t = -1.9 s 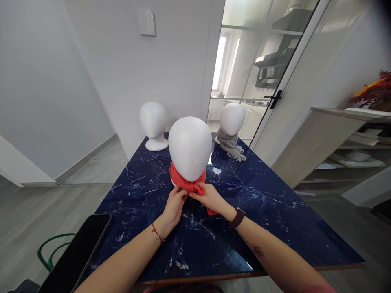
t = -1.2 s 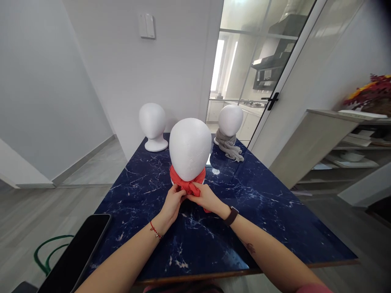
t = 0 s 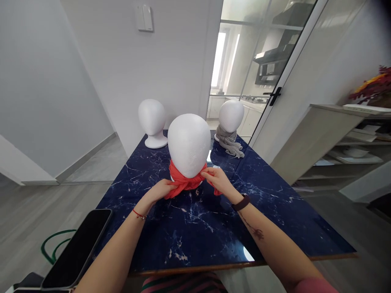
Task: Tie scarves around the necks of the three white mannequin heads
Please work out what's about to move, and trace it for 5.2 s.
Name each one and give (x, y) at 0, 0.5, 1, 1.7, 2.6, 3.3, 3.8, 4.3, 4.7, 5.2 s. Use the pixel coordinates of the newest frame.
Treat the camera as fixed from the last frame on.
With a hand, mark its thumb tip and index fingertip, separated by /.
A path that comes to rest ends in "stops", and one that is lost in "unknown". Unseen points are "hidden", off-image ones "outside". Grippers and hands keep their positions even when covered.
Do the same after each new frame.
white foam mannequin head: (189, 146) (189, 146) (189, 146) (189, 146) (189, 146) (187, 145) (247, 137) (258, 135) (254, 133) (254, 134)
coral sheer scarf: (188, 183) (190, 183) (191, 190) (193, 192) (190, 200) (189, 195) (237, 185) (253, 173) (251, 168) (252, 165)
left hand: (179, 185)/(176, 193) (183, 188)/(178, 196) (191, 199)/(186, 204) (189, 183)/(189, 190) (190, 195)/(188, 197) (181, 182)/(170, 162) (232, 170)/(225, 152) (246, 164)/(239, 148) (238, 167)/(231, 151) (215, 187)/(220, 176)
right hand: (200, 173)/(200, 177) (197, 176)/(198, 183) (191, 197)/(194, 195) (196, 202)/(194, 197) (197, 203)/(198, 205) (191, 186)/(202, 159) (237, 172)/(248, 156) unknown

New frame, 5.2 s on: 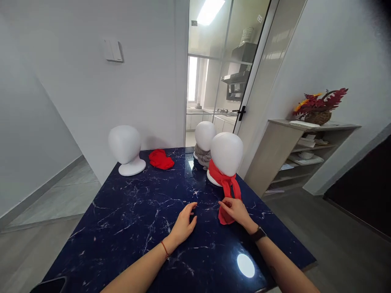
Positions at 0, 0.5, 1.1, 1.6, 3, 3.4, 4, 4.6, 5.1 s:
white foam mannequin head: (126, 147) (126, 147) (126, 147) (126, 147) hidden (155, 179) (156, 181) stops
bright red scarf: (161, 160) (161, 160) (158, 160) (164, 167) (178, 196) (194, 186) (192, 191) (197, 190) (210, 194)
left hand: (195, 218)/(199, 204) (187, 209)/(189, 209) (176, 205)/(177, 204) (175, 203)/(176, 202) unknown
right hand: (220, 202)/(222, 207) (193, 206)/(189, 205) (161, 169)/(160, 157) (165, 176)/(166, 175) (185, 209)/(183, 204) (205, 194)/(204, 187) (198, 195)/(198, 189) (209, 190)/(207, 187) (223, 182)/(223, 180)

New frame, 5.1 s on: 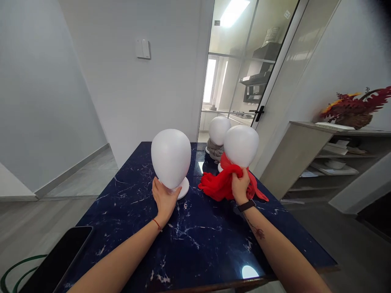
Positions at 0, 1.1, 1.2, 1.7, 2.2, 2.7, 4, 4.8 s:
bright red scarf: (220, 183) (212, 204) (214, 208) (198, 196) (208, 203) (206, 218) (196, 215) (208, 225)
left hand: (179, 188)/(160, 177) (191, 226)/(190, 228) (195, 232)/(192, 234) (158, 203)/(167, 210) (194, 234)/(201, 229) (202, 236)/(209, 241) (153, 192)/(158, 189) (200, 224)/(202, 219)
right hand: (235, 171)/(234, 169) (238, 166)/(240, 167) (234, 167)/(233, 169) (225, 177)/(221, 174) (234, 170)/(233, 168) (206, 205)/(195, 194) (204, 198)/(204, 200) (202, 212)/(199, 215)

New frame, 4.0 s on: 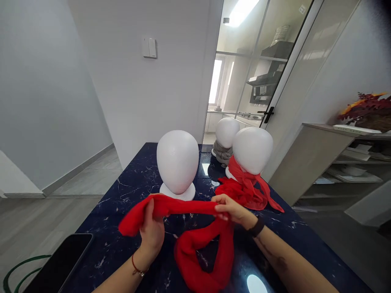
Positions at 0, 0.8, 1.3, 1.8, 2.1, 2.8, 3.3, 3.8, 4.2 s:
bright red scarf: (205, 228) (219, 242) (212, 230) (210, 190) (221, 133) (214, 183) (212, 192) (203, 195) (203, 198)
left hand: (158, 200)/(163, 196) (210, 240)/(212, 233) (176, 208)/(186, 226) (142, 215)/(144, 204) (129, 160)/(120, 164) (154, 168)/(155, 164) (161, 190)/(162, 184) (161, 195)/(168, 192) (162, 199)/(171, 197)
right hand: (213, 207)/(213, 209) (213, 226)/(209, 228) (227, 218)/(220, 217) unknown

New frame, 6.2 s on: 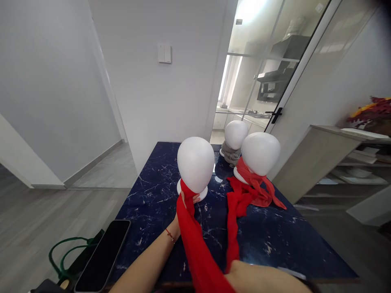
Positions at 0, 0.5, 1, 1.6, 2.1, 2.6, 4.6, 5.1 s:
bright red scarf: (197, 240) (218, 138) (215, 192) (217, 222) (198, 233) (205, 236) (197, 232) (203, 230)
left hand: (183, 190)/(198, 193) (185, 190)/(194, 190) (190, 193)/(194, 191) (199, 203)/(196, 190) (205, 205)/(201, 191) (198, 196)/(196, 189) unknown
right hand: outside (224, 134)/(226, 145) unknown

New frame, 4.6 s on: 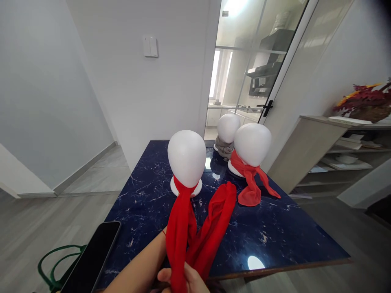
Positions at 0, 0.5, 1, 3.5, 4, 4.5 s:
bright red scarf: (189, 228) (197, 226) (190, 163) (190, 215) (175, 178) (184, 197)

